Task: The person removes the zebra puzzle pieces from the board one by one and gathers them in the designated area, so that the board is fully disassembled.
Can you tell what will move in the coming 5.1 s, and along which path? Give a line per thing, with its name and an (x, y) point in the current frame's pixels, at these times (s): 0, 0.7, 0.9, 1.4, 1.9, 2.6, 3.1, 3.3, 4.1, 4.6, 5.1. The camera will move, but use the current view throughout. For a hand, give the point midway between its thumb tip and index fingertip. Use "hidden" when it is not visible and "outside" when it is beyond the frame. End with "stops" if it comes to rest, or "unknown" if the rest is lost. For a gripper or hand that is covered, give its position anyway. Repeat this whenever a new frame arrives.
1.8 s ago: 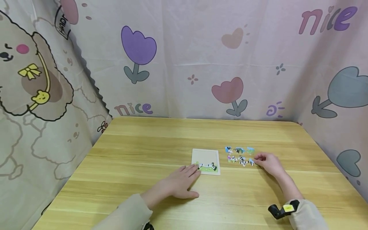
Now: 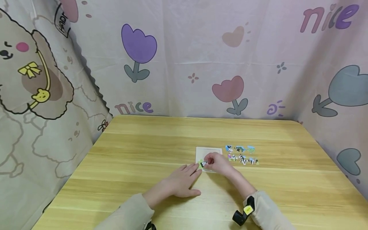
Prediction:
green corner puzzle piece with hoof: (202, 165) (202, 165) (202, 165) (202, 164) (203, 163) (229, 161) (235, 169) stops
right hand: (201, 167) (199, 168) (199, 168) (200, 166) (201, 164) (227, 162) (234, 169) (232, 168) (233, 168) (232, 160) (210, 164)

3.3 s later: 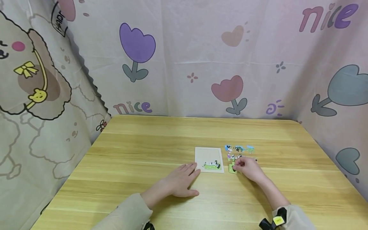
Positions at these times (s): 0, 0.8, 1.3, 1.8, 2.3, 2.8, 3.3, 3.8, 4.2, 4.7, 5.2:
green and white edge puzzle piece: (209, 166) (209, 166) (209, 166) (209, 166) (209, 166) (207, 165) (208, 165) (224, 161) (244, 168) stops
right hand: (232, 168) (232, 168) (231, 160) (210, 164) (208, 169) (209, 167) (209, 167) (226, 163) (243, 168) stops

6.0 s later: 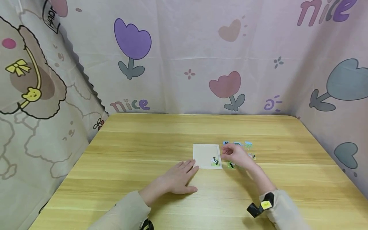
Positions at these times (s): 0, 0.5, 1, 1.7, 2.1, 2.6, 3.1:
green corner puzzle piece with striped leg: (215, 162) (214, 160) (214, 161) (225, 157) (247, 155) (258, 164) (255, 166)
right hand: (218, 154) (212, 161) (211, 163) (221, 157) (243, 155) (255, 162) (251, 165)

